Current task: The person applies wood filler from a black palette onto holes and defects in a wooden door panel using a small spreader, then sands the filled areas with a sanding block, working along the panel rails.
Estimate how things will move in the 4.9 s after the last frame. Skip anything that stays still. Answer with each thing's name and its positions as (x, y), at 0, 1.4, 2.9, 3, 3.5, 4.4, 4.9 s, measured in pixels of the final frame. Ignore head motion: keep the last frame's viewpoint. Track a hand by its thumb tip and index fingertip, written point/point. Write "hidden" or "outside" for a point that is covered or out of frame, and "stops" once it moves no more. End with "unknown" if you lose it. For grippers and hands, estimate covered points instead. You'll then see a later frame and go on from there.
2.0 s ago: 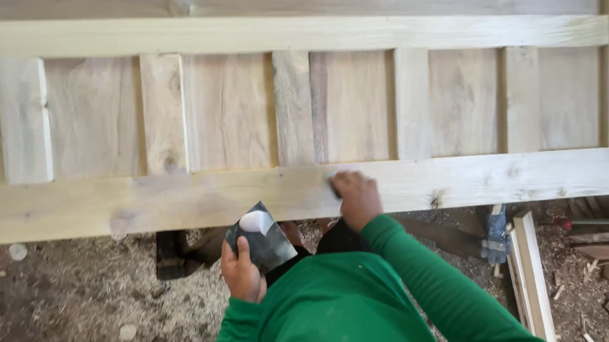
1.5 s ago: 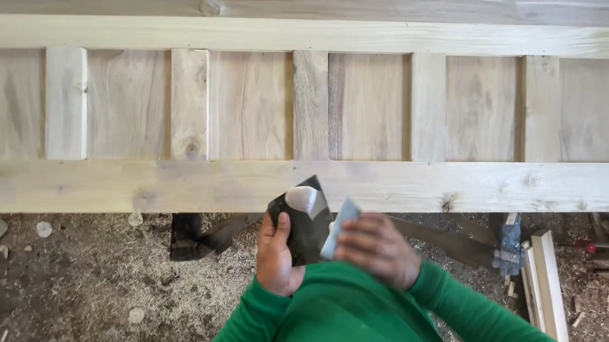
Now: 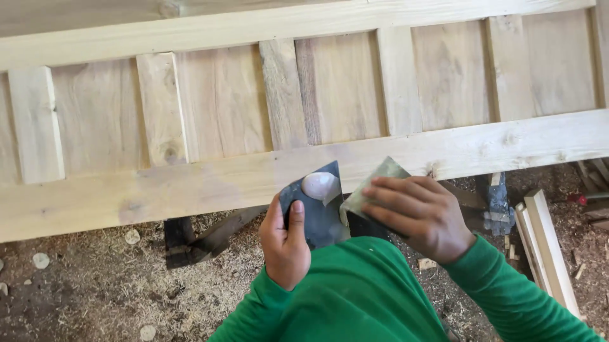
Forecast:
black square palette with filler: (314, 205) (395, 209) (345, 208) (346, 209) (320, 213) (295, 216) (292, 222)
small gray metal spreader: (377, 190) (457, 212) (448, 192) (466, 194) (437, 196) (425, 223) (451, 188)
left hand: (296, 202)/(298, 187) (379, 201)/(379, 187) (330, 202)/(330, 194) (329, 204)/(329, 194) (309, 203)/(309, 193) (283, 204)/(288, 195) (280, 209)/(286, 201)
right hand: (384, 212)/(369, 200) (462, 234)/(444, 216) (456, 198)/(442, 185) (461, 197)/(459, 181) (427, 199)/(452, 192) (422, 226)/(430, 225) (449, 201)/(454, 185)

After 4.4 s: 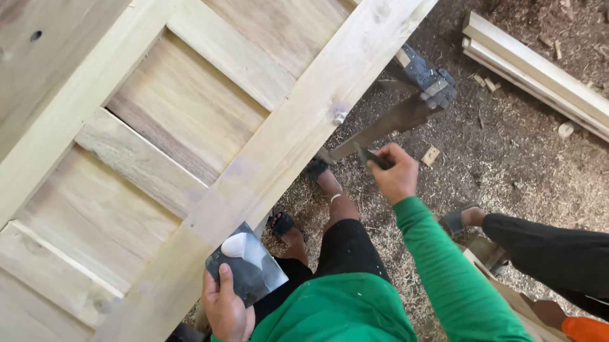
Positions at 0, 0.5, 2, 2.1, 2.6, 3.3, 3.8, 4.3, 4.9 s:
black square palette with filler: (245, 264) (246, 273) (266, 217) (262, 227) (253, 232) (250, 238) (272, 207) (306, 180) (348, 230)
small gray metal spreader: (371, 159) (357, 115) (367, 133) (357, 134) (345, 148) (311, 196) (376, 175) (363, 135) (474, 182)
left hand: (222, 266)/(224, 251) (223, 274)/(226, 259) (238, 219)/(241, 200) (234, 225)/(237, 205) (226, 233)/(227, 216) (225, 244)/(227, 227) (244, 212)/(247, 194) (278, 189)/(272, 174) (321, 237)/(322, 222)
right hand: (371, 163)/(377, 157) (366, 129)/(358, 110) (363, 147)/(365, 124) (349, 145)/(357, 124) (353, 152)/(348, 136) (313, 206)/(303, 190) (377, 193)/(375, 172) (388, 152)/(367, 149) (475, 184)/(460, 177)

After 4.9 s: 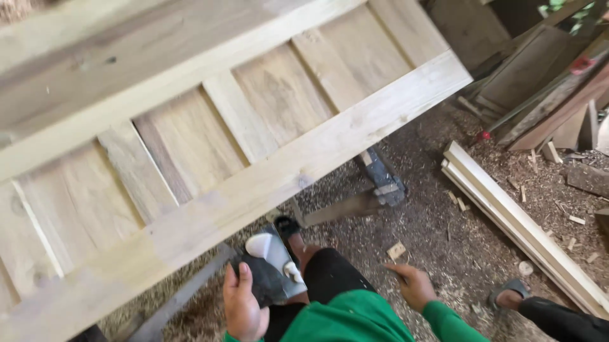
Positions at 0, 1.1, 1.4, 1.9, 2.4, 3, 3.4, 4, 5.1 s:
black square palette with filler: (266, 266) (349, 232) (336, 250) (234, 291) (182, 321) (199, 288) (221, 212) (230, 207) (235, 218)
small gray metal spreader: (397, 272) (412, 191) (392, 192) (240, 180) (160, 194) (177, 171) (247, 202) (302, 158) (305, 191)
left hand: (242, 264)/(249, 254) (332, 238)/(329, 227) (318, 259)/(315, 247) (216, 304)/(213, 291) (165, 332)/(170, 320) (179, 300)/(180, 288) (197, 223)/(199, 208) (205, 214)/(208, 198) (211, 223)/(214, 210)
right hand: (398, 274)/(387, 263) (415, 194)/(398, 187) (396, 196)/(381, 195) (239, 173)/(234, 193) (154, 189)/(164, 197) (179, 165)/(179, 177) (256, 206)/(248, 201) (305, 165)/(292, 155) (306, 196)/(295, 188)

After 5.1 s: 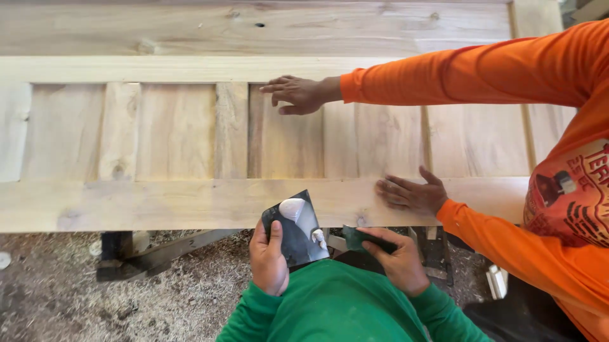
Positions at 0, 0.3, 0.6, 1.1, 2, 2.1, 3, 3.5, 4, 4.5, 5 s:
black square palette with filler: (295, 229) (290, 230) (281, 220) (300, 222) (250, 187) (248, 175) (225, 121) (219, 125) (200, 142) (203, 170) (208, 175)
small gray metal spreader: (367, 240) (369, 237) (342, 213) (323, 231) (272, 149) (262, 142) (250, 102) (242, 91) (275, 100) (262, 94) (263, 96)
left hand: (274, 222)/(280, 209) (269, 223)/(276, 212) (263, 209)/(270, 196) (283, 213)/(285, 202) (231, 184)/(234, 174) (227, 172)/(230, 163) (205, 123)/(211, 113) (205, 126)/(211, 119) (184, 145)/(187, 141) (186, 174)/(188, 170) (191, 178)/(192, 175)
right hand: (366, 245)/(360, 231) (366, 240)/(360, 227) (356, 225)/(337, 213) (338, 249)/(317, 244) (288, 154)/(270, 158) (281, 146)/(258, 152) (261, 117)/(253, 113) (252, 105)/(237, 110) (285, 111)/(272, 117) (272, 105)/(260, 110) (273, 108)/(259, 114)

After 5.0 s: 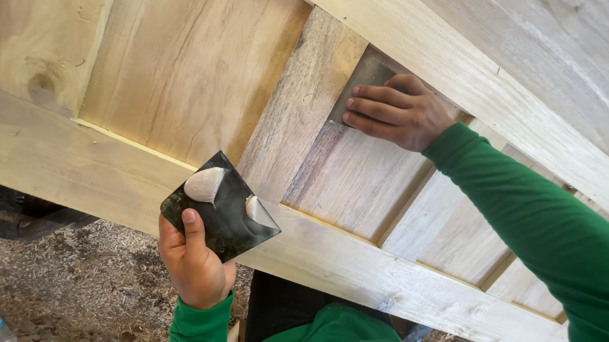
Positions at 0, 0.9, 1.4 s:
black square palette with filler: (221, 207) (235, 216) (234, 218)
small gray metal spreader: (369, 87) (371, 102) (355, 95)
left hand: (188, 209)/(192, 190) (203, 219)/(207, 198) (203, 220)/(206, 199)
right hand: (370, 114)/(346, 117) (375, 124)/(349, 120) (355, 125)/(335, 119)

